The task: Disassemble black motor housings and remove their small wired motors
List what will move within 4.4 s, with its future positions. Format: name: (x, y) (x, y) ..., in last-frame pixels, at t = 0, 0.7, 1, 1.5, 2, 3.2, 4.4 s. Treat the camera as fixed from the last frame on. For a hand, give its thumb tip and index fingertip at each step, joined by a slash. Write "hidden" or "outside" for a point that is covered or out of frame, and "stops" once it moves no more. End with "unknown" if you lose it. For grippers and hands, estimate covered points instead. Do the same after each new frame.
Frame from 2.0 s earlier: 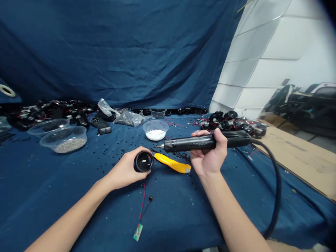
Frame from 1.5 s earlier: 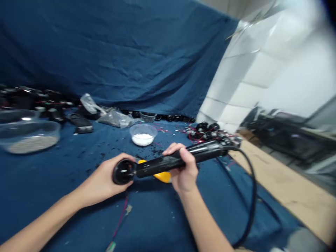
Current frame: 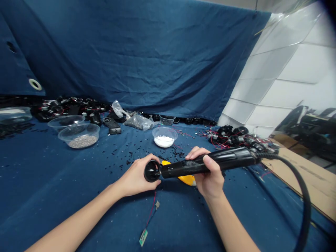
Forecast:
black corded electric screwdriver: (209, 162) (213, 161) (216, 161) (215, 161) (213, 161) (229, 156) (223, 155)
round black housing with wired motor: (152, 171) (152, 169) (153, 170) (153, 171) (153, 172) (156, 179) (151, 166)
left hand: (158, 181)/(161, 166) (157, 177)/(161, 163) (157, 175)/(162, 163) (157, 173)/(162, 164) (157, 175)/(163, 164) (165, 193)/(165, 169) (149, 148)/(165, 171)
right hand: (204, 157)/(193, 160) (214, 152)/(201, 157) (221, 151)/(204, 156) (224, 153)/(205, 157) (225, 153)/(205, 157) (251, 146)/(232, 151) (236, 145)/(218, 147)

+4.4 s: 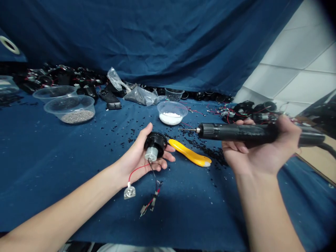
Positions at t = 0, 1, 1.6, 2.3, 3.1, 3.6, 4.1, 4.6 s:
black corded electric screwdriver: (258, 134) (255, 136) (277, 139) (275, 142) (272, 142) (269, 146) (264, 146) (259, 145)
round black housing with wired motor: (155, 146) (162, 154) (168, 166) (166, 162) (166, 162) (164, 159) stops
left hand: (153, 123)/(174, 151) (168, 135)/(177, 153) (178, 183)/(183, 156) (179, 178)/(177, 155) (177, 177)/(176, 155) (174, 172)/(173, 154) (172, 170)/(173, 155) (171, 170)/(173, 155)
right hand: (286, 119)/(251, 122) (284, 120)/(246, 128) (314, 125)/(266, 135) (291, 130)/(253, 139) (283, 134)/(245, 141) (258, 144)/(230, 145) (255, 144)/(228, 145) (247, 143)/(226, 144)

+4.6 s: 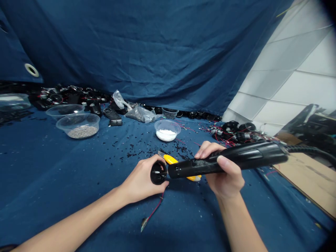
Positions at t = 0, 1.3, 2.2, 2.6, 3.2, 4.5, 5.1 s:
black corded electric screwdriver: (223, 161) (222, 161) (219, 161) (220, 160) (220, 159) (219, 160) (216, 158)
right hand: (216, 159)/(203, 160) (213, 160)/(202, 161) (210, 159)/(200, 160) (212, 157)/(200, 159) (214, 157)/(200, 159) (212, 157)/(199, 158) (210, 156)/(198, 158)

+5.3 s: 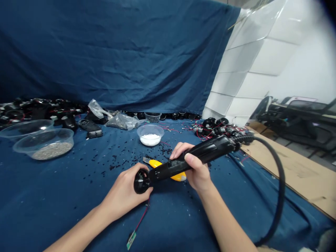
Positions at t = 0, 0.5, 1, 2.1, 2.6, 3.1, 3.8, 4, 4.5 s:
black corded electric screwdriver: (190, 159) (190, 159) (189, 160) (205, 149) (201, 149) (203, 152) (209, 148) (227, 112) (217, 93)
round black housing with wired motor: (142, 181) (144, 181) (143, 181) hidden hidden hidden (102, 122) (85, 94) (147, 147)
right hand: (186, 157)/(177, 160) (183, 157)/(176, 161) (183, 157)/(176, 161) (212, 136)/(202, 142) (208, 136)/(197, 143) (206, 136)/(197, 144) (216, 132)/(207, 138) (229, 97)/(220, 108) (231, 60)/(227, 71)

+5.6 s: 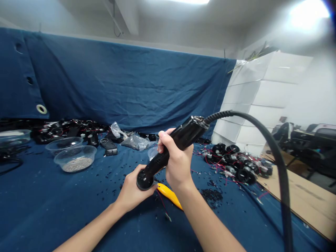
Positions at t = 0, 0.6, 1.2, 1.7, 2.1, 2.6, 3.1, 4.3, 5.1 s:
black corded electric screwdriver: (173, 146) (172, 147) (172, 148) (171, 148) (169, 149) (167, 149) (167, 151) (170, 149) (170, 149)
right hand: (160, 131)/(162, 140) (160, 133)/(162, 141) (159, 134)/(162, 142) (159, 134)/(162, 141) (157, 134)/(159, 143) (152, 137)/(155, 144) (150, 139)/(154, 147) (158, 137)/(162, 141) (157, 138)/(161, 143)

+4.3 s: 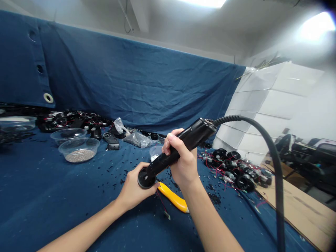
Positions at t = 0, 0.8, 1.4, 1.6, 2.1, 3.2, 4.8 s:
black corded electric screwdriver: (178, 148) (178, 148) (178, 148) (178, 148) (178, 148) (191, 145) (184, 145)
round black housing with wired motor: (146, 178) (147, 179) (148, 181) (149, 181) (149, 182) (150, 189) (149, 184)
left hand: (156, 183)/(152, 172) (156, 184)/(152, 172) (157, 188)/(154, 177) (158, 188)/(154, 178) (158, 188)/(154, 178) (163, 195)/(157, 177) (160, 189)/(156, 179)
right hand: (168, 135)/(171, 140) (167, 136)/(169, 141) (164, 141)/(168, 144) (165, 140)/(169, 145) (165, 140)/(169, 145) (189, 126)/(191, 138) (165, 143)/(171, 136)

